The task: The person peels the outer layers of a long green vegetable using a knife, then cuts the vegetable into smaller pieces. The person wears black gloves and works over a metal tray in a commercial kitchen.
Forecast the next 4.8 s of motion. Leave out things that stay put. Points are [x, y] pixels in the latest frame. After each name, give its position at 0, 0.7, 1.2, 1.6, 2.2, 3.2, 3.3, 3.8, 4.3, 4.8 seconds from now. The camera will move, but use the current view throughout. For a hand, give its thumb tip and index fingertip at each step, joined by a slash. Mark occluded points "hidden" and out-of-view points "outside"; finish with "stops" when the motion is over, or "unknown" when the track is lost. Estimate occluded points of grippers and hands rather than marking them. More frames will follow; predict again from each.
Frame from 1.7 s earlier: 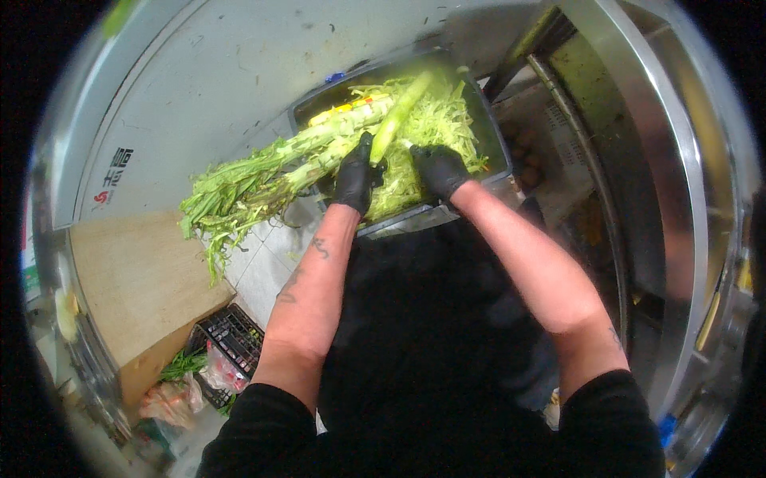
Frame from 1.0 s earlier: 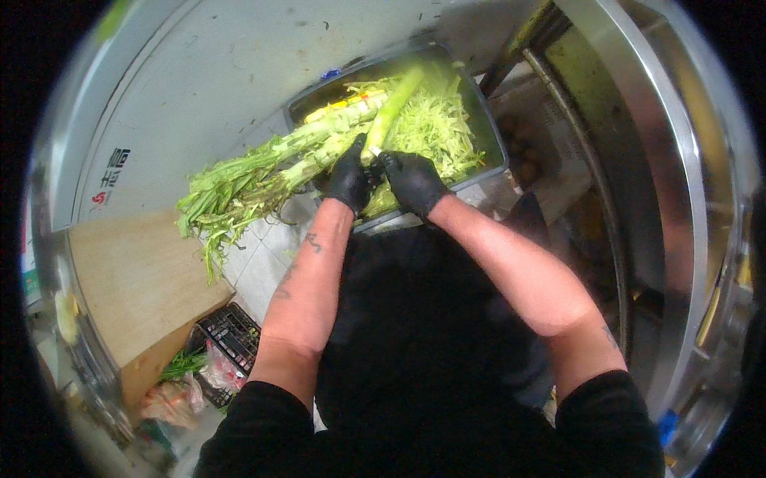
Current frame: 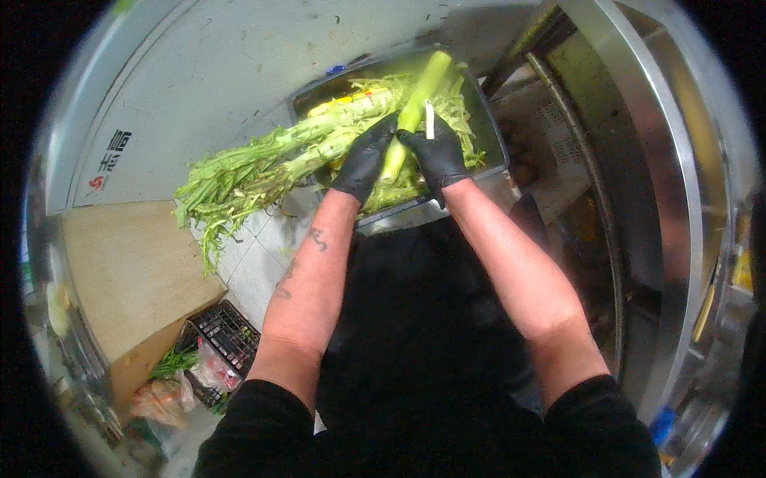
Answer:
peeled green celtuce stalk: [412, 116] [399, 70] [383, 78] [390, 74] [383, 68] [377, 67] [377, 64] [371, 69] [402, 97] [380, 87]
white vegetable peeler: [430, 121] [440, 132] [392, 156] [408, 154] [407, 168] [387, 154] [395, 153] [425, 150] [440, 141] [445, 146]
left hand: [388, 126]/[396, 118] [403, 104]/[406, 95] [382, 97]/[393, 101] [387, 97]/[398, 94] [383, 88]/[396, 88] [373, 85]/[386, 85] [376, 84]/[383, 74] [386, 96]/[381, 78] [404, 131]/[403, 98] [400, 120]/[399, 100]
right hand: [401, 133]/[411, 113] [425, 135]/[422, 126] [406, 164]/[409, 147] [417, 164]/[421, 145] [420, 178]/[425, 153] [396, 162]/[404, 154] [402, 191]/[413, 177] [423, 127]/[412, 140] [448, 124]/[429, 138] [452, 132]/[438, 153]

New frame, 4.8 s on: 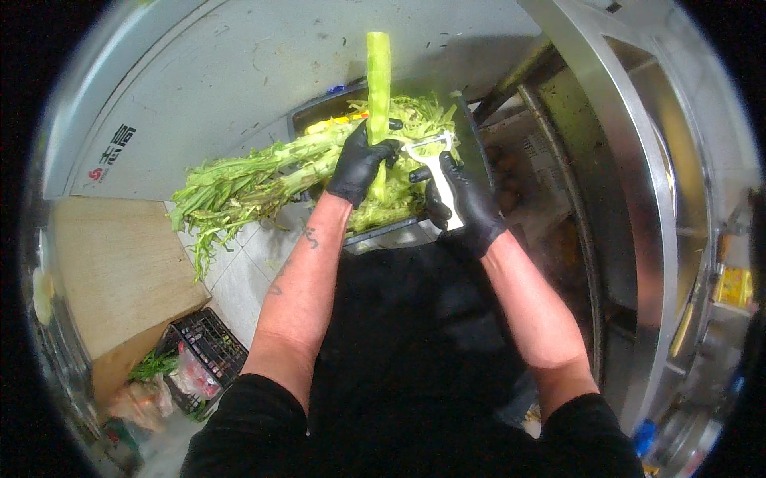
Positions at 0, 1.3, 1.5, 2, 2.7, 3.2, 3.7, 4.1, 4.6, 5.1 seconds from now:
peeled green celtuce stalk: [378, 110] [361, 101] [362, 101] [362, 101] [343, 82] outside outside stops
white vegetable peeler: [437, 171] [399, 208] [409, 197] [402, 222] [451, 165] [417, 185] [440, 179] [440, 181] [452, 187] [466, 193]
thick celtuce stalk with pale scarred skin: [297, 182] [297, 182] [297, 182] [297, 182] [297, 182] [297, 182] [297, 182] [333, 159] [345, 124] [302, 105]
left hand: [395, 144]/[396, 124] [371, 111]/[382, 116] [362, 111]/[380, 119] [348, 119]/[375, 124] [346, 178]/[332, 127] unknown
right hand: [444, 158]/[429, 178] [409, 220]/[407, 198] [420, 209]/[418, 188] [411, 234]/[411, 208] [451, 187]/[456, 149] [421, 203]/[424, 180] [438, 190]/[450, 172] [445, 191]/[450, 181] [440, 180]/[440, 178] [625, 304]/[637, 285]

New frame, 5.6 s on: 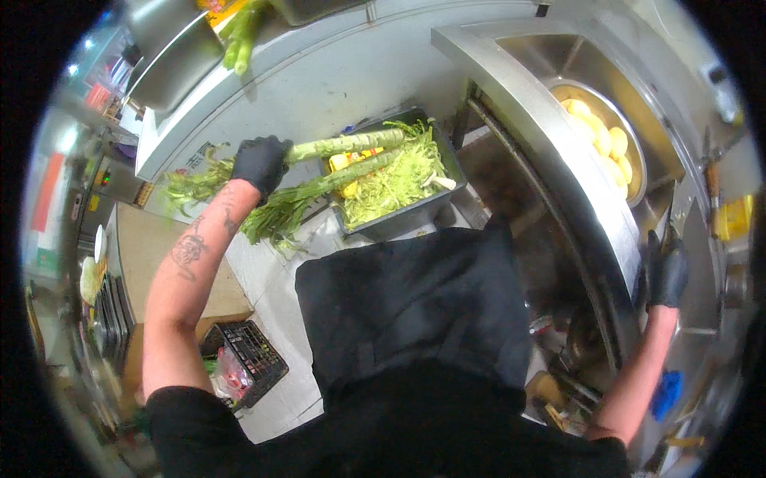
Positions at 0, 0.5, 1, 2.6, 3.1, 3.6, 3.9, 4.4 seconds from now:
thick celtuce stalk with pale scarred skin: [321, 148] [331, 160] [317, 139] [334, 197] [322, 189] [167, 149] [193, 151] [248, 153]
cleaver with wooden handle: [670, 227] [675, 216] [704, 146] [361, 96] [388, 152] [405, 160] [396, 158] [379, 193]
left hand: [280, 166]/[287, 147] [288, 220]/[285, 200] [313, 207]/[309, 185] [305, 237]/[301, 217] [298, 231]/[294, 213] [207, 160]/[201, 140] [210, 138]/[201, 124] [268, 142]/[256, 133]
right hand: [653, 235]/[669, 225] [662, 242]/[675, 229] [669, 197]/[674, 182] [387, 183]/[393, 165] [402, 198]/[408, 190] [407, 214]/[413, 205] [394, 224]/[400, 208] [380, 221]/[389, 218]

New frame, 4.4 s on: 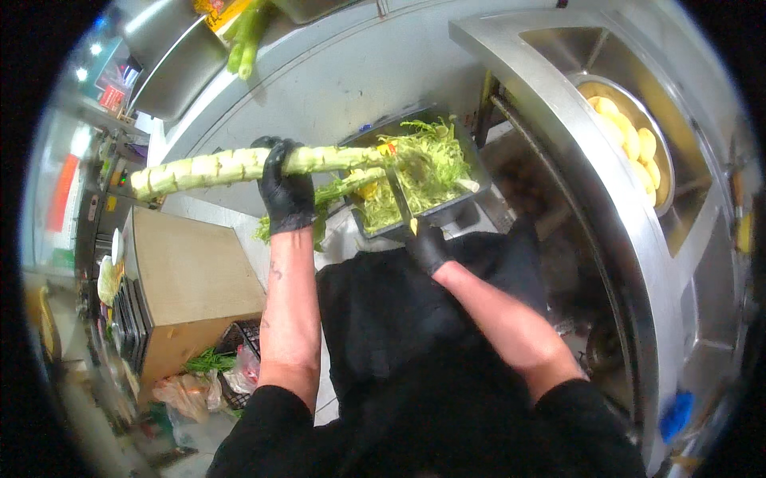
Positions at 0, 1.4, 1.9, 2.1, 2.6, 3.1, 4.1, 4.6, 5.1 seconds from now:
thick celtuce stalk with pale scarred skin: [257, 164] [309, 178] [334, 173] [332, 209] [355, 227] [403, 175] [420, 175] [417, 169] [407, 176]
cleaver with wooden handle: [400, 197] [408, 159] [454, 123] [447, 129] [444, 137] [451, 210] [395, 208] [409, 190] [395, 172]
left hand: [279, 149]/[266, 139] [274, 179]/[278, 170] [320, 185]/[334, 161] [324, 236]/[332, 210] [323, 245]/[341, 234] [394, 163]/[406, 159] [420, 175]/[427, 169] [409, 180]/[421, 176] [394, 173]/[410, 163]
right hand: [401, 227]/[410, 223] [390, 210]/[392, 199] [405, 157]/[412, 146] [417, 149]/[418, 150] [432, 158]/[431, 165] [450, 221]/[451, 196] [429, 235]/[434, 221] [447, 216]/[447, 206] [431, 199]/[433, 188]

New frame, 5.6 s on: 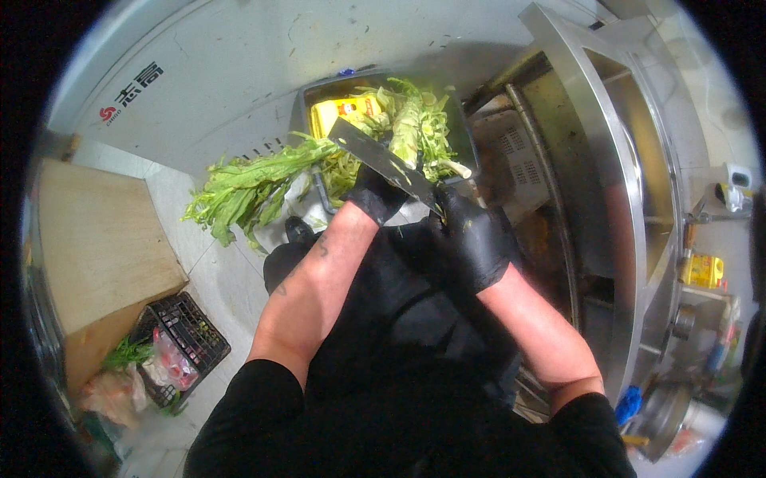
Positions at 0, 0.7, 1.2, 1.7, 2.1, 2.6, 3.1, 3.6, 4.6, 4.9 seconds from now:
cleaver with wooden handle: [389, 166] [392, 139] [393, 130] [386, 115] [387, 117] [389, 120] [384, 174] [394, 172] [386, 150] [386, 127]
left hand: [412, 143]/[423, 128] [393, 136]/[414, 128] [399, 137]/[419, 132] [391, 133]/[411, 128] [385, 149]/[402, 143] [394, 148]/[411, 145] [412, 163]/[412, 146] [393, 148]/[409, 139] stops
right hand: [433, 217]/[439, 193] [440, 179]/[434, 170] [441, 177]/[437, 170] [423, 139]/[417, 131] [421, 124]/[425, 125] [437, 160]/[436, 148] [422, 217]/[432, 188] [424, 213]/[437, 187] [431, 179]/[433, 175] [430, 162]/[429, 157]

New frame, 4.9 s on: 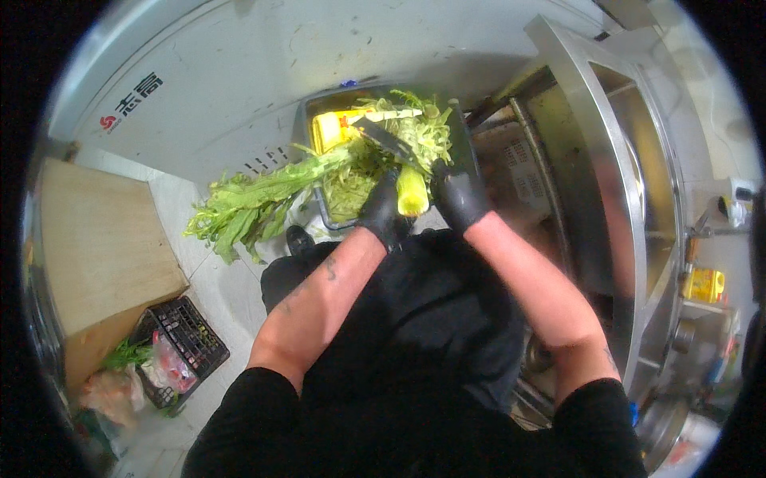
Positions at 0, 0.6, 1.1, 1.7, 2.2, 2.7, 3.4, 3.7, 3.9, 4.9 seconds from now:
thick celtuce stalk with pale scarred skin: [410, 170] [404, 160] [406, 160] [406, 149] [416, 163] [409, 151] [414, 159] [412, 156] stops
cleaver with wooden handle: [390, 142] [387, 166] [379, 186] [396, 165] [409, 152] [399, 167] [406, 163] [401, 160] [396, 169] [400, 163]
left hand: [397, 164]/[415, 159] [397, 164]/[411, 161] [416, 170]/[419, 160] [394, 157]/[414, 155] [406, 159]/[421, 156] [399, 156]/[417, 156] [405, 163]/[421, 160] stops
right hand: [434, 179]/[433, 174] [428, 204]/[429, 192] [425, 231]/[428, 212] [441, 209]/[437, 196] [437, 191]/[437, 181] [439, 201]/[441, 194] [444, 203]/[445, 195] [437, 197]/[438, 188] [442, 206]/[435, 197] [439, 188]/[435, 183]

